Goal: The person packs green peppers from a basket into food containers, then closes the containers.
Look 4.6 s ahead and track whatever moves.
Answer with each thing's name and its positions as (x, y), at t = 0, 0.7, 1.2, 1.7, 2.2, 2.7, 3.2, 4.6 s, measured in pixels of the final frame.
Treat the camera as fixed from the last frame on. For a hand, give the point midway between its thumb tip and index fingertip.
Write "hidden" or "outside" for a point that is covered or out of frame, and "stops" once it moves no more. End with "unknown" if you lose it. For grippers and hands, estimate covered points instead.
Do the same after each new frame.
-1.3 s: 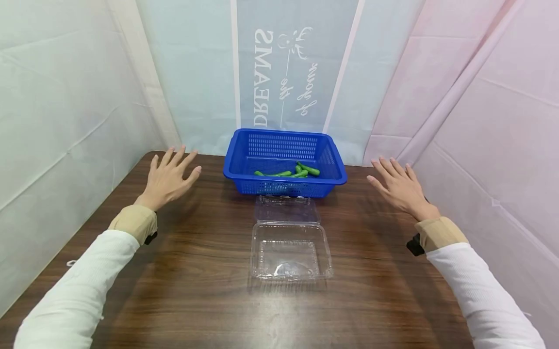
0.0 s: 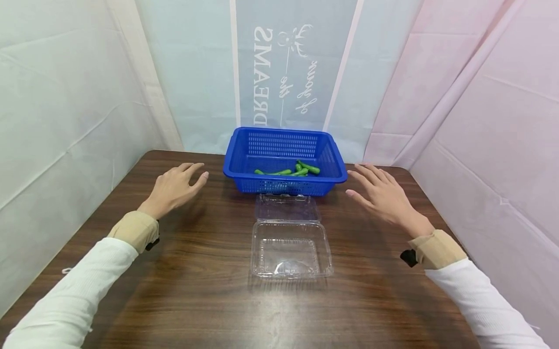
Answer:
left hand: (206, 169) (217, 179) (238, 192) (251, 202) (257, 207) (260, 212) (258, 213) (255, 226)
right hand: (355, 183) (334, 209) (320, 234) (319, 242) (322, 245) (322, 248) (321, 249) (326, 260)

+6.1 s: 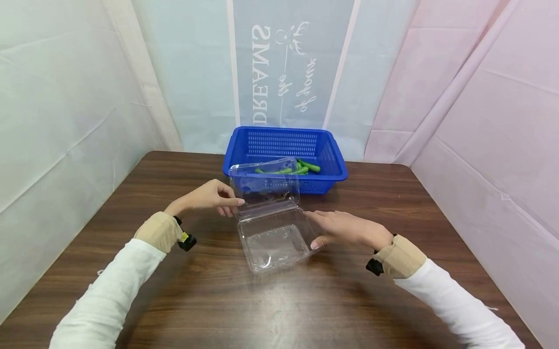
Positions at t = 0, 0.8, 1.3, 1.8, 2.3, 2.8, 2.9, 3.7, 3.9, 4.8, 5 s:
clear plastic clamshell container: (273, 215) (265, 208) (260, 208) stops
right hand: (312, 230) (301, 220) (295, 218) (293, 219) (291, 200) (295, 162) (295, 164) (291, 173) (296, 172) (289, 171) (288, 170)

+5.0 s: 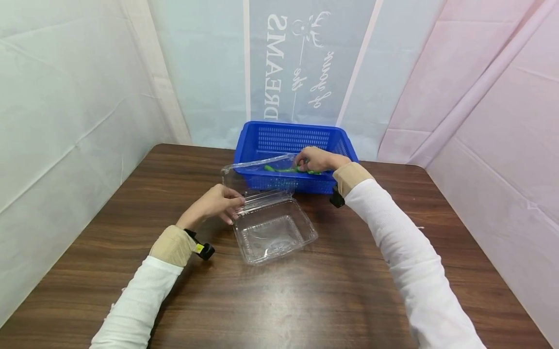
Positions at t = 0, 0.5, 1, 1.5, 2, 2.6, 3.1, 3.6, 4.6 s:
curved green pepper: (302, 167) (300, 165) (304, 161) (303, 158) (310, 154) (316, 158) (306, 175) (296, 195) (276, 225)
right hand: (300, 168) (301, 163) (307, 157) (312, 149) (322, 153) (333, 158) (322, 174) (307, 190) (288, 225)

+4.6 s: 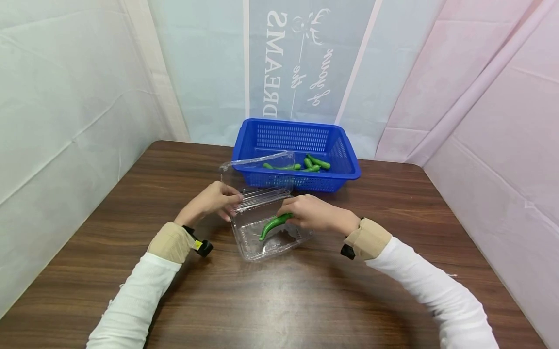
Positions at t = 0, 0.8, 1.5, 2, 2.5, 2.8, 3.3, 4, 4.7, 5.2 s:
right hand: (286, 222) (282, 231) (281, 231) (280, 218) (286, 202) (295, 191) (308, 182) (317, 163) (314, 166) (318, 167)

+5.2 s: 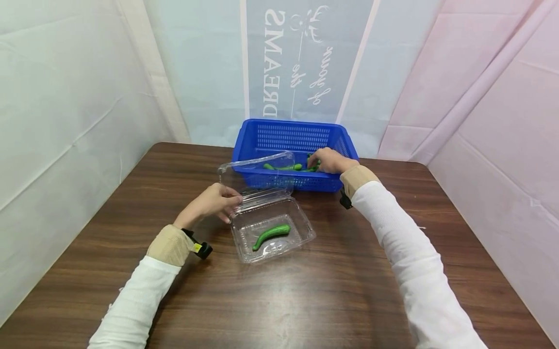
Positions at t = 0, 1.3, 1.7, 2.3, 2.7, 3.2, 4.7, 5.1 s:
curved green pepper: (311, 170) (312, 170) (308, 171) (309, 168) (310, 163) (312, 152) (283, 188) (274, 207)
right hand: (319, 167) (322, 170) (321, 170) (323, 167) (322, 162) (325, 152) (293, 190) (286, 210)

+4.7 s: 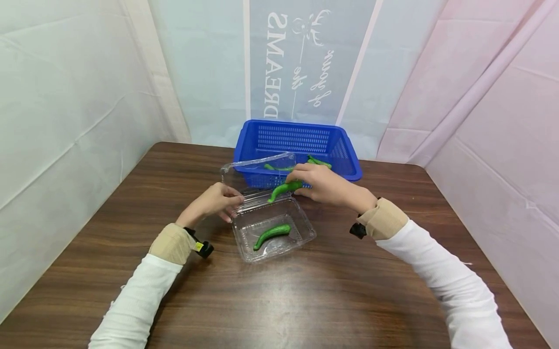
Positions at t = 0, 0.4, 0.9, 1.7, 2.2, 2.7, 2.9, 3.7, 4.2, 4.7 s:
curved green pepper: (285, 188) (275, 206) (270, 216) (267, 219) stops
right hand: (294, 190) (287, 210) (283, 220) (279, 223) (280, 225) (279, 221) (279, 216) (287, 195) (295, 189) (309, 181)

